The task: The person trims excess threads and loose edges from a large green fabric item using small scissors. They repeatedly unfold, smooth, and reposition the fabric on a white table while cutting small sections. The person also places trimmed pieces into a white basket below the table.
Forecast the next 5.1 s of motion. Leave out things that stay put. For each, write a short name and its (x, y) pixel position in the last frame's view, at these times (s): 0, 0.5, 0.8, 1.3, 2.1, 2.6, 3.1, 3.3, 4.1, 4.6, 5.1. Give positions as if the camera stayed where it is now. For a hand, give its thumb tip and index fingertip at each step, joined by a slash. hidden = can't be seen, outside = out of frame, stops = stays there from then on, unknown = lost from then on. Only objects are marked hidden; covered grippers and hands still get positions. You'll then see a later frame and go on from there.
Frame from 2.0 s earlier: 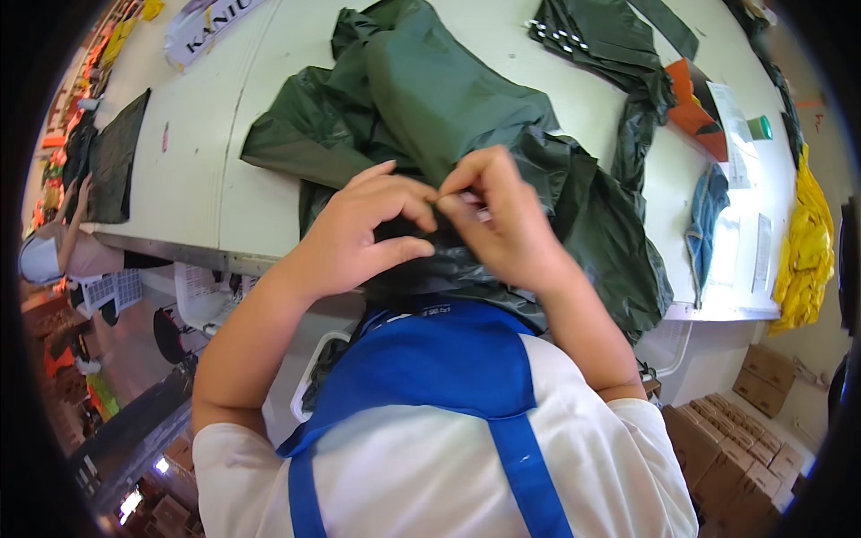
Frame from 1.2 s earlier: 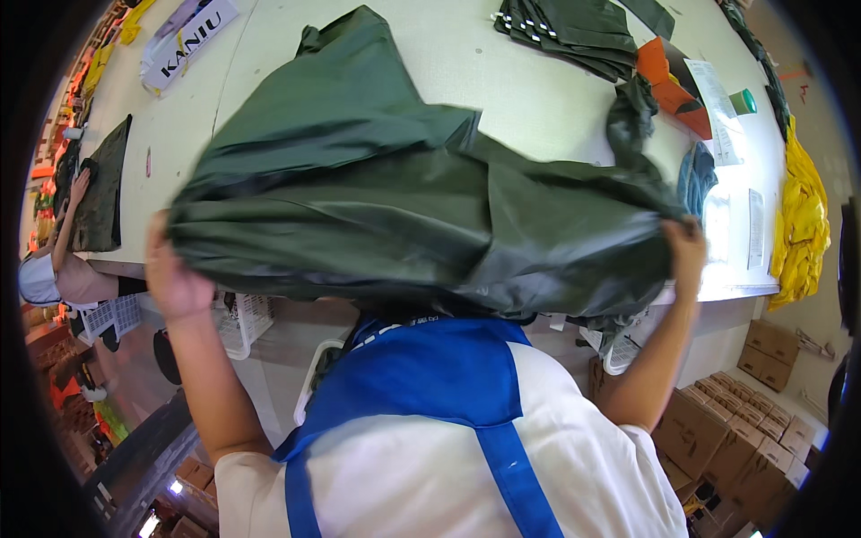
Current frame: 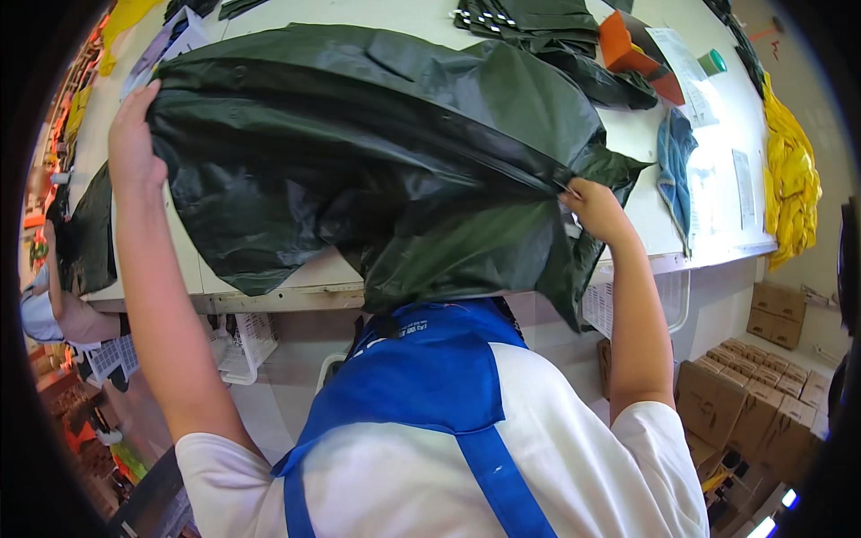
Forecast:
large dark green raincoat: (390, 161) (412, 167) (418, 162) (422, 167) (426, 186) (397, 200) (396, 196) (385, 197) (326, 235) (303, 213) (302, 208)
small thread scissors: (569, 195) (605, 218) (570, 218) (553, 222) (620, 186) (438, 206) (442, 205) (443, 207) (282, 188) (323, 276) (314, 282)
left hand: (154, 86)/(159, 83) (180, 148)/(173, 141) (432, 214)/(452, 193) (425, 225)/(449, 204) (378, 278)/(383, 248) (327, 260)/(324, 233) (325, 260)/(330, 231) (312, 257)/(313, 234) (267, 297)/(255, 299) (281, 258)/(271, 231) (223, 255)/(221, 241)
right hand: (559, 197)/(569, 198) (599, 213)/(607, 218) (564, 224)/(570, 216) (548, 237)/(556, 227) (616, 194)/(625, 176) (435, 216)/(438, 207) (438, 216)/(442, 204) (442, 218)/(449, 206) (278, 218)/(274, 212) (314, 276)/(297, 261) (317, 273)/(297, 260)

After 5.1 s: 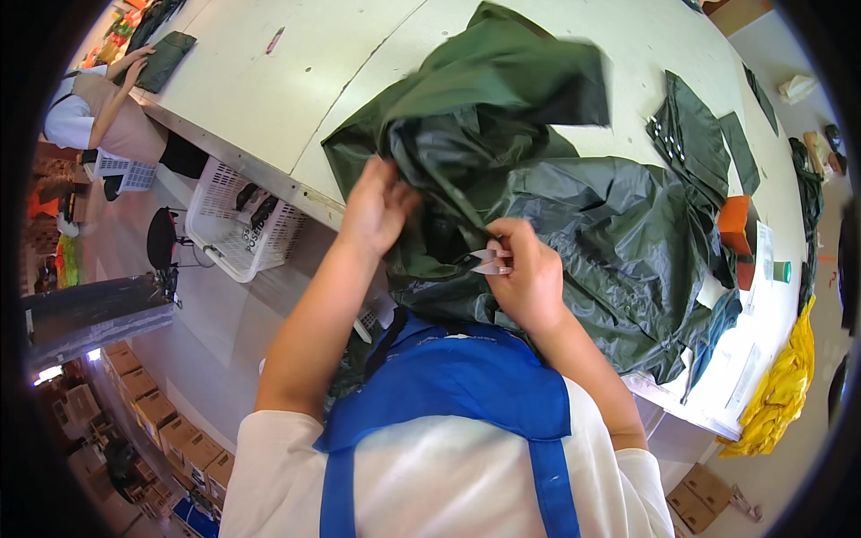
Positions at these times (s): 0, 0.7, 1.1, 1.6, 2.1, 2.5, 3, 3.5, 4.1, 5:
large dark green raincoat: (525, 195) (538, 196) (498, 234) (492, 189) (500, 189) (502, 202) (505, 203) (531, 211) (514, 221) (500, 198)
small thread scissors: (492, 261) (460, 254) (479, 221) (492, 272) (500, 287) (500, 304) (512, 270) (599, 264) (503, 201) (483, 214)
left hand: (396, 163)/(398, 149) (447, 225)/(452, 219) (396, 281)/(400, 275) (441, 244)/(440, 242) (448, 264)/(448, 262) (466, 288)/(456, 271) (448, 288)/(443, 257) (363, 212)/(365, 176) (419, 203)/(422, 201) (443, 227)/(448, 226)
right hand: (495, 254)/(498, 234) (469, 243)/(431, 210) (491, 221)/(476, 210) (491, 254)/(469, 248) (489, 265)/(476, 252) (487, 278)/(481, 262) (494, 265)/(489, 255) (575, 262)/(581, 258) (509, 210)/(504, 192) (476, 229)/(489, 216)

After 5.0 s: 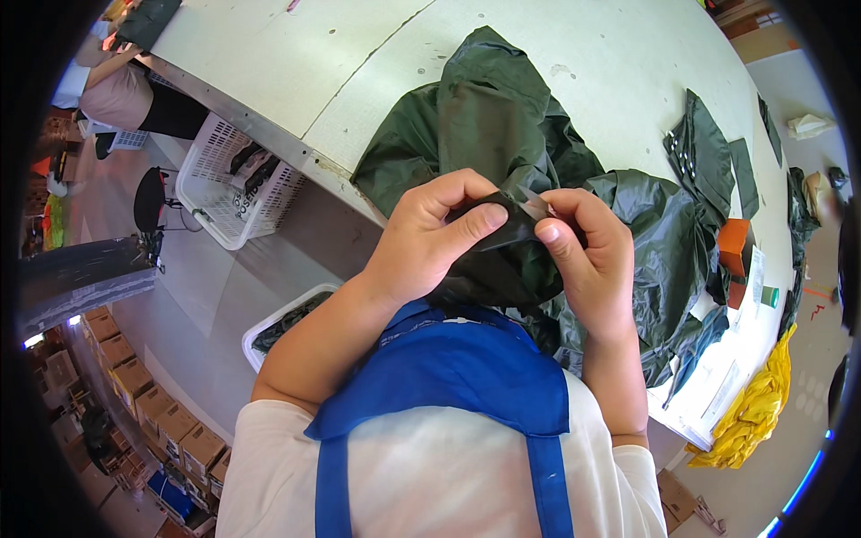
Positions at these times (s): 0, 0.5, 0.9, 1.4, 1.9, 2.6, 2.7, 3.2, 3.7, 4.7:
large dark green raincoat: (525, 188) (528, 183) (537, 202) (541, 203) (520, 218) (539, 216) (530, 210) (572, 180) (563, 193) (545, 210)
small thread scissors: (538, 207) (542, 216) (533, 253) (561, 257) hidden hidden hidden (642, 350) (787, 398) (734, 375)
left hand: (497, 216)/(499, 214) (502, 229)/(501, 223) (491, 233)/(489, 243) (495, 247)/(496, 254) (294, 157)/(300, 150) unknown
right hand: (532, 222)/(541, 210) (532, 238)/(541, 218) (519, 284)/(542, 247) (541, 276)/(562, 253) (670, 328)/(669, 322) (775, 384)/(781, 377) (800, 358)/(801, 348) (642, 343)/(642, 329) (786, 376)/(791, 365) (738, 367)/(733, 370)

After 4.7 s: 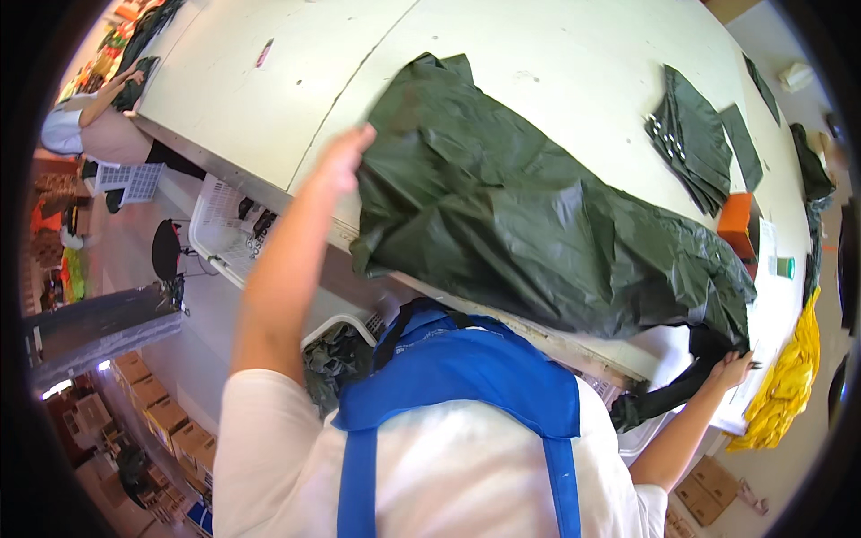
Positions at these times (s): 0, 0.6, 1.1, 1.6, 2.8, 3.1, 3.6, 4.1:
large dark green raincoat: (531, 222) (559, 114) (556, 105) (559, 147) (517, 187) (509, 169) (509, 169) (531, 168)
small thread scissors: (751, 364) hidden hidden hidden (706, 294) hidden hidden hidden

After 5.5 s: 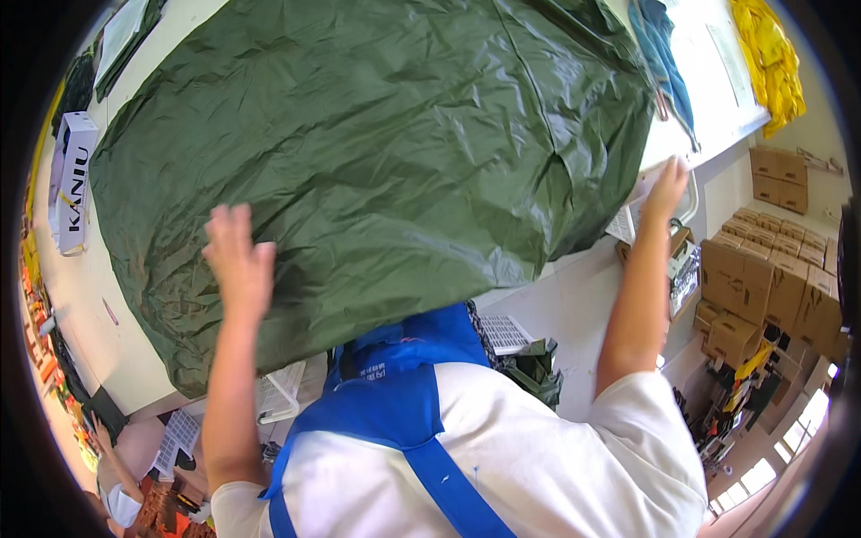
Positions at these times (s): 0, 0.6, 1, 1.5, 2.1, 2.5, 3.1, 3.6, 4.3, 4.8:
large dark green raincoat: (377, 168) (363, 161) (357, 144) (363, 140) (347, 160) (348, 167) (365, 182) (351, 161) (327, 143) (283, 166)
left hand: (259, 250)/(238, 213) (494, 273)/(524, 247) (433, 291)/(431, 253) (207, 329)/(198, 323) (182, 322)/(160, 286) (229, 344)/(200, 299) (270, 350)/(237, 313) (256, 280)/(217, 273) (231, 250)/(226, 244) (224, 289)/(208, 266)
right hand: (664, 162)/(669, 163) (560, 287)/(570, 261) (633, 154)/(624, 118) (614, 88)/(615, 86) (523, 260)/(496, 229) (649, 136)/(653, 110) (612, 106)/(615, 92) (501, 88)/(515, 52) (551, 189)/(521, 156) (426, 243)/(413, 186)

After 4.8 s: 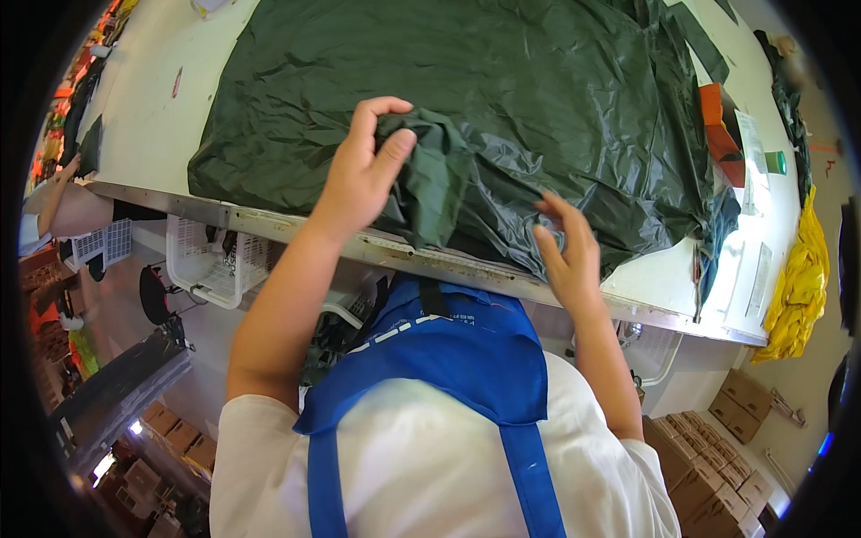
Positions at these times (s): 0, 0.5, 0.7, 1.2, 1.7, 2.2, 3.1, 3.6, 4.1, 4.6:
large dark green raincoat: (464, 114) (457, 121) (460, 124) (470, 133) (461, 115) (456, 124) (484, 119) (507, 130) (490, 137) (447, 133)
left hand: (412, 137)/(404, 114) (487, 251)/(476, 177) (508, 245)/(519, 209) (440, 194)/(495, 126) (407, 191)/(420, 171) (470, 198)/(479, 172) (372, 154)/(378, 119) (323, 183)/(325, 186) (322, 185)/(325, 184) (318, 142)/(312, 150)
right hand: (530, 235)/(545, 197) (574, 267)/(541, 179) (535, 224)/(547, 196) (577, 228)/(556, 184) (506, 236)/(494, 197) (516, 206)/(513, 185) (544, 250)/(570, 218) (696, 222)/(700, 215) (683, 205)/(694, 200) (552, 269)/(563, 224)

